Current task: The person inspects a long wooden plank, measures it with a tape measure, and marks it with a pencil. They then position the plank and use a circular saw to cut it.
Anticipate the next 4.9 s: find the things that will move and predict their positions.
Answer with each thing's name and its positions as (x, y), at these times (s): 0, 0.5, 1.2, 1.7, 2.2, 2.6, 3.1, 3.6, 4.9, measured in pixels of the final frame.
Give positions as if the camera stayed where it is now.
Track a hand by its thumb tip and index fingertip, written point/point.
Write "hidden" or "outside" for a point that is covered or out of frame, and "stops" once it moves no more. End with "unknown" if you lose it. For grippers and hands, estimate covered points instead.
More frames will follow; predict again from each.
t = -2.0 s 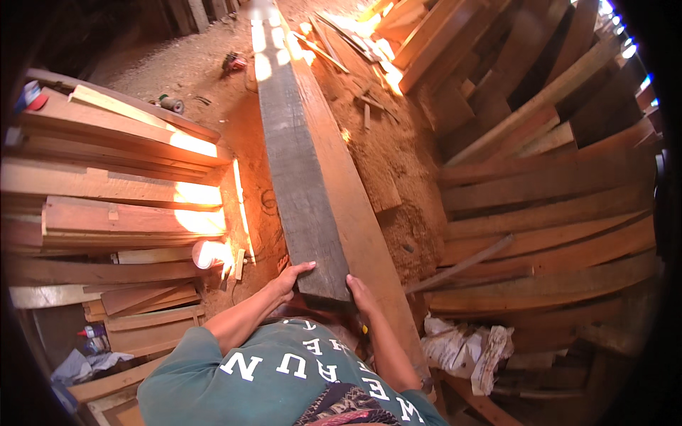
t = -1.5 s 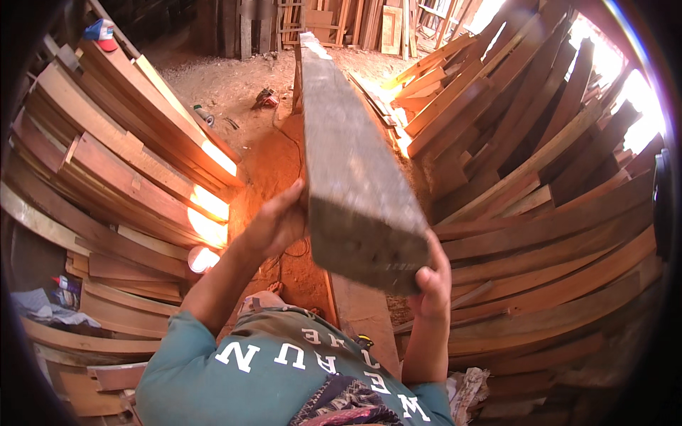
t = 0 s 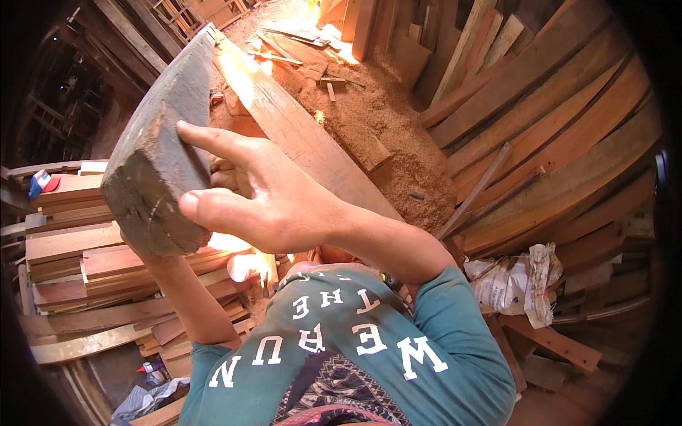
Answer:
long grey plank with a jagged end: (176, 101) (173, 108) (237, 136) (253, 158) (262, 154) (259, 139) (248, 133) (250, 133) (261, 162)
left hand: (142, 184)/(129, 167) (152, 191)/(145, 169) (241, 195)/(265, 186) (289, 241)/(287, 235) (293, 242)/(283, 243) (300, 240)/(280, 234) (288, 243)/(297, 247) (286, 246)/(267, 240) (267, 245)/(264, 242)
right hand: (185, 206)/(187, 135) (197, 198)/(200, 132) (344, 194)/(335, 186) (321, 248)/(326, 246) (322, 240)/(320, 250) (319, 239)/(312, 245) (281, 252)/(308, 228) (289, 241)/(298, 240) (294, 241)/(304, 240)

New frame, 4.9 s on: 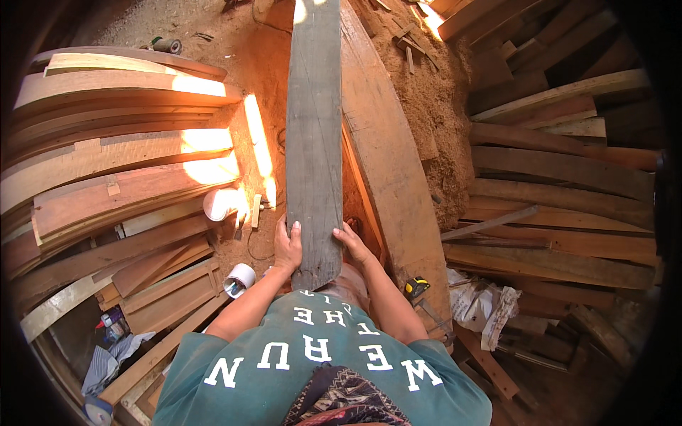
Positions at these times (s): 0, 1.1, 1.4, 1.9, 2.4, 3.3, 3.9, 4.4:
long grey plank with a jagged end: (314, 112) (315, 132) (315, 94) (311, 93) (308, 86) (317, 68) (338, 51) (337, 31)
left hand: (296, 224)/(288, 213) (292, 222)/(291, 215) (292, 221)/(291, 213) (289, 221)/(291, 214) (284, 220)/(292, 220) (300, 220)/(299, 217) (342, 221)/(333, 216) (323, 122)/(321, 94)
right hand: (334, 231)/(332, 221) (326, 240)/(329, 223) (321, 240)/(328, 224) (317, 241)/(327, 227) (311, 241)/(336, 228) (324, 239)/(330, 223) (358, 219)/(389, 212) (356, 225)/(391, 216)

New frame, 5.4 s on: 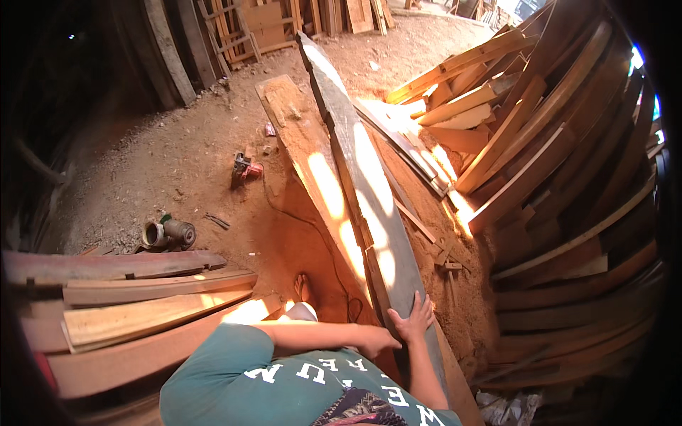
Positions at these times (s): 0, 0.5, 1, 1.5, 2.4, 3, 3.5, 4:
long grey plank with a jagged end: (368, 197) (353, 147) (345, 120) (341, 111) (333, 94) (323, 97) (318, 96) (300, 91)
left hand: (374, 352)/(398, 343) (350, 184)/(362, 161) (344, 165)/(368, 150) (348, 164)/(370, 156) (325, 139)/(351, 138) (317, 132)/(335, 131) (305, 114)/(324, 107) (292, 121)/(307, 116)
right hand: (387, 312)/(419, 290) (385, 321)/(422, 297) (380, 317)/(418, 295) (384, 221)/(405, 216) (351, 205)/(376, 196) (344, 209)/(369, 201) (349, 203)/(366, 189) (322, 202)/(353, 186)

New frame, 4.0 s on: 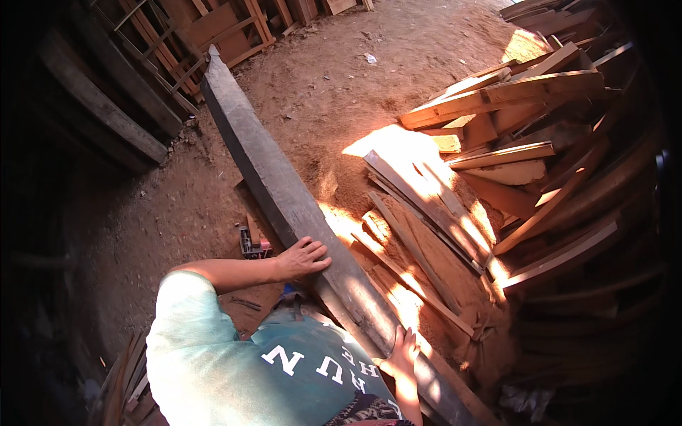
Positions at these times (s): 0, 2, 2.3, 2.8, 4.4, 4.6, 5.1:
long grey plank with a jagged end: (314, 245) (209, 215) stops
red and black circular saw: (254, 244) (254, 244) (254, 244) (254, 244) (254, 244) (254, 244) (265, 266)
left hand: (312, 267)/(331, 260) (62, 316)/(56, 280) (70, 375)/(69, 375) unknown
right hand: (373, 361)/(400, 332) (115, 303)/(105, 280) (79, 396)/(84, 392) unknown

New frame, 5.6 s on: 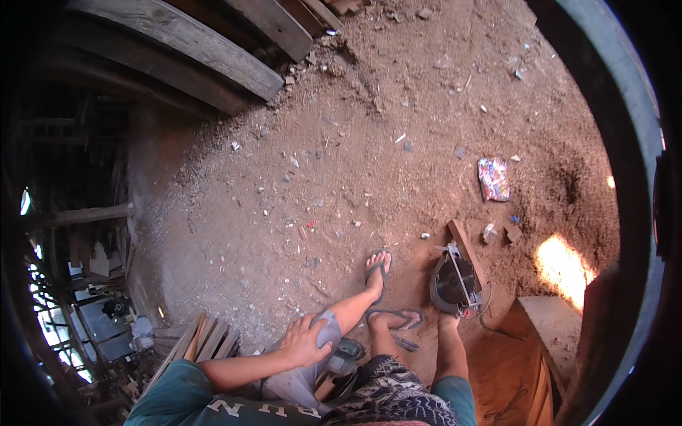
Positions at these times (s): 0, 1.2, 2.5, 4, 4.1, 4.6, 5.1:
red and black circular saw: (456, 279) (434, 264) stops
wide dark grey plank: (277, 24) (277, 24) outside hidden hidden (111, 247) (114, 252)
left hand: (329, 345)/(323, 320) (277, 275)/(278, 263) (197, 150)/(201, 154) (226, 31)/(248, 55) (224, 28)/(249, 53) (212, 64)/(228, 75) (238, 117)/(253, 141)
right hand: (446, 303)/(448, 290) (403, 276)/(421, 269) unknown

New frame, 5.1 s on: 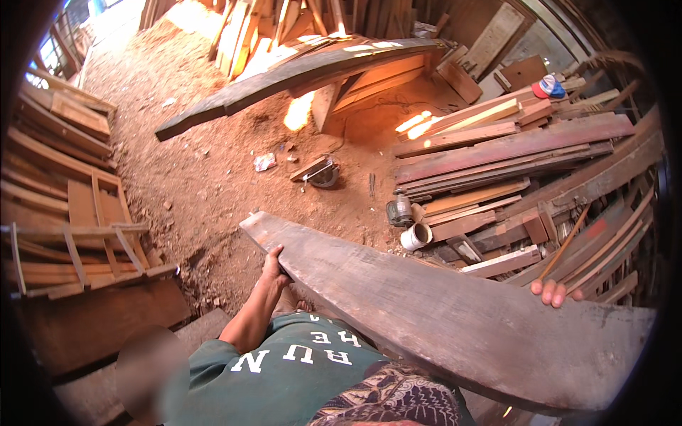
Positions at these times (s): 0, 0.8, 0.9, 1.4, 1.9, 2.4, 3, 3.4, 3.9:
wide dark grey plank: (437, 317) (464, 194) (471, 186) (480, 130) (470, 61) (461, 34) (438, 11) outside outside
left hand: (281, 244)/(293, 245) (409, 131)/(412, 143) (418, 124)/(421, 136) (435, 100)/(434, 111) (447, 46)/(448, 56) (435, 25)/(437, 30) (404, 13)/(404, 19) (379, 18)/(375, 21) (366, 50)/(359, 53)
right hand: (581, 310)/(580, 294) (597, 282)/(599, 248) (598, 260)/(598, 229) (573, 138)/(568, 121) (528, 66)/(525, 59) (512, 48)/(511, 43) (479, 10)/(478, 7) outside outside

